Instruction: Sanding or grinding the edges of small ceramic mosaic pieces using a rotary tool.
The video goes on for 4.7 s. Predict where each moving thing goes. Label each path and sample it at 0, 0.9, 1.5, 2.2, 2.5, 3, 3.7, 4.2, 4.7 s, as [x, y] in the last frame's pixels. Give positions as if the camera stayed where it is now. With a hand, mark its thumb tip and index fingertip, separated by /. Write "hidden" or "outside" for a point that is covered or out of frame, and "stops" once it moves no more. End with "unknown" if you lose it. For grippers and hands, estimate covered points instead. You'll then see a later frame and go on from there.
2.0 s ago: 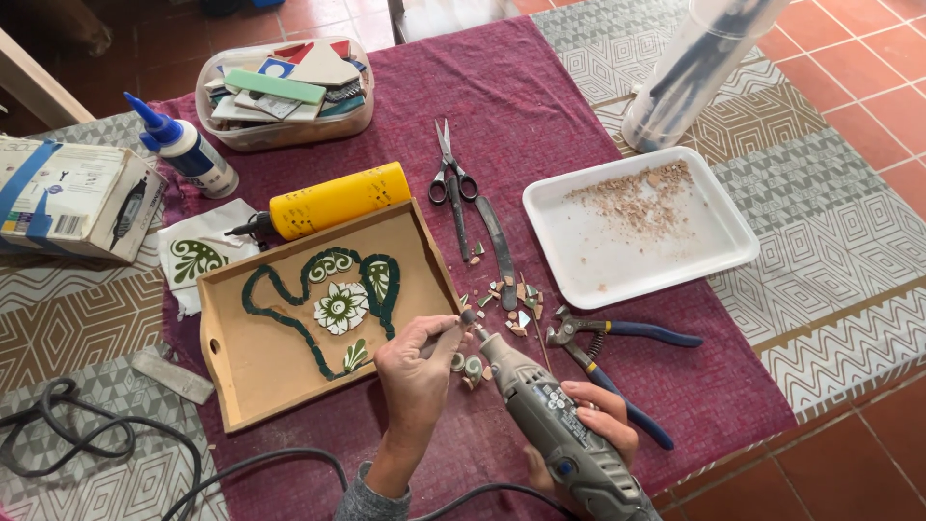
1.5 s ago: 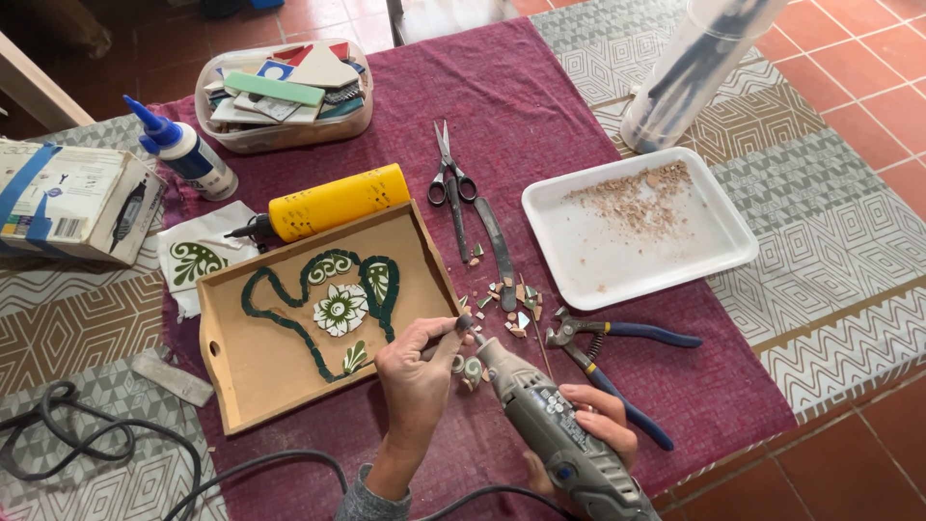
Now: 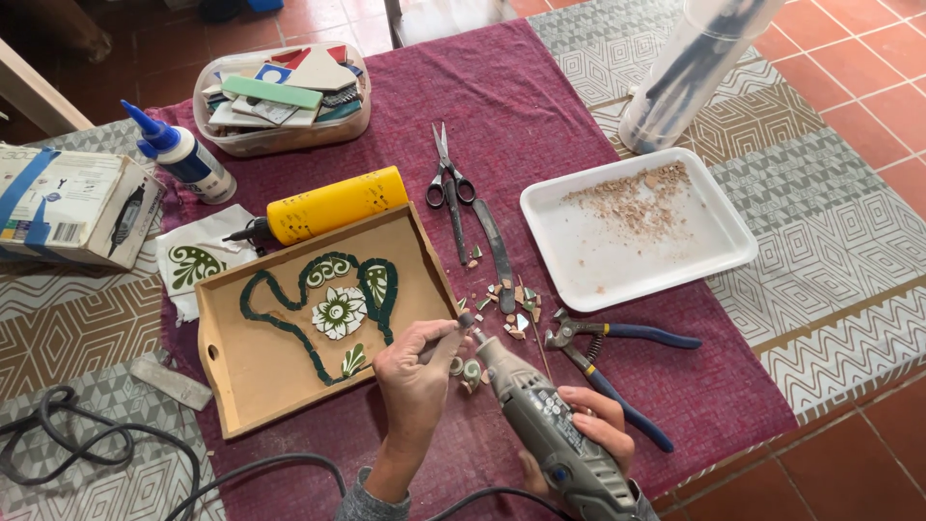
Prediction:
gray rotary tool: [554, 433] [564, 415] [566, 418] [563, 423] [563, 424] [558, 431] [559, 425] [562, 422] [555, 432]
left hand: [463, 336]/[458, 327] [467, 342]/[461, 327] [458, 330]/[453, 319] [466, 335]/[440, 320] [465, 338]/[434, 334] [464, 337]/[436, 347] stops
right hand: [521, 452]/[584, 420] [530, 438]/[594, 401] [532, 441]/[595, 403] [529, 443]/[593, 405] [528, 446]/[591, 407] [524, 453]/[585, 413] [524, 448]/[587, 408] [525, 443]/[590, 406] [521, 454]/[581, 414]

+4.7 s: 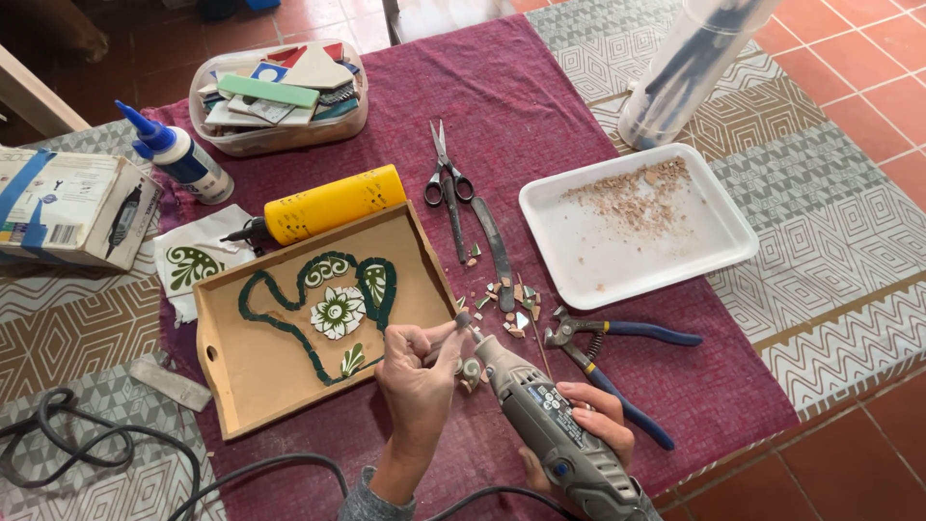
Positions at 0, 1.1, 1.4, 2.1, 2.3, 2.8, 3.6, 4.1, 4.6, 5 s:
gray rotary tool: [554, 430] [558, 423] [551, 431] [560, 419] [559, 420] [579, 399] [561, 418] stops
left hand: [463, 335]/[432, 349] [459, 335]/[427, 352] [461, 335]/[432, 354] [465, 337]/[430, 339] [463, 336]/[430, 340] [442, 325]/[445, 303] [453, 331]/[452, 319] [458, 335]/[455, 327] stops
right hand: [521, 452]/[581, 412] [521, 447]/[585, 407] [519, 452]/[579, 411] [522, 441]/[586, 404] [521, 442]/[587, 405] [549, 417]/[608, 381] [525, 439]/[590, 403] stops

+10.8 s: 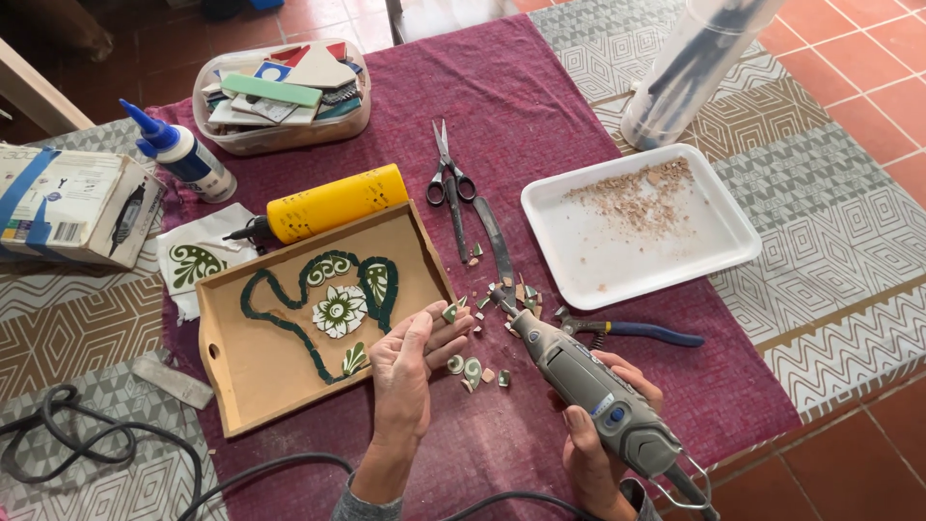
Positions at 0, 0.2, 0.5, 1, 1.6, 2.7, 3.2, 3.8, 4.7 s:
gray rotary tool: [593, 391] [590, 393] [583, 400] [624, 395] [637, 371] [558, 441] stops
small green and white ceramic piece: [450, 311] [449, 314] [455, 318] [475, 337] hidden hidden hidden hidden hidden
left hand: [423, 315]/[442, 300] [441, 319]/[443, 303] [447, 325]/[446, 314] [477, 351]/[479, 341] [513, 336]/[509, 330] [462, 343]/[432, 314] [458, 343]/[402, 298] stops
right hand: [575, 414]/[620, 371] [572, 418]/[617, 372] [556, 418]/[607, 376] [609, 418]/[661, 384] [638, 402]/[665, 360] [528, 469]/[589, 434] [518, 471]/[577, 441] stops

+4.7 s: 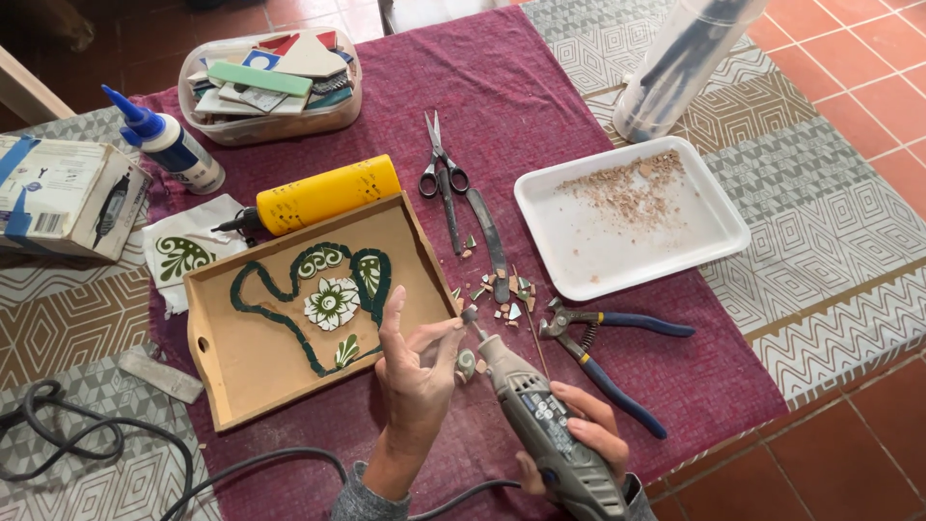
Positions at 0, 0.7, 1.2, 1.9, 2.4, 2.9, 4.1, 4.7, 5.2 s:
left hand: [461, 335]/[398, 288] [458, 339]/[398, 292] [458, 336]/[402, 293] [458, 337]/[406, 298] [458, 337]/[418, 299] [461, 337]/[457, 321] [461, 337]/[424, 329] stops

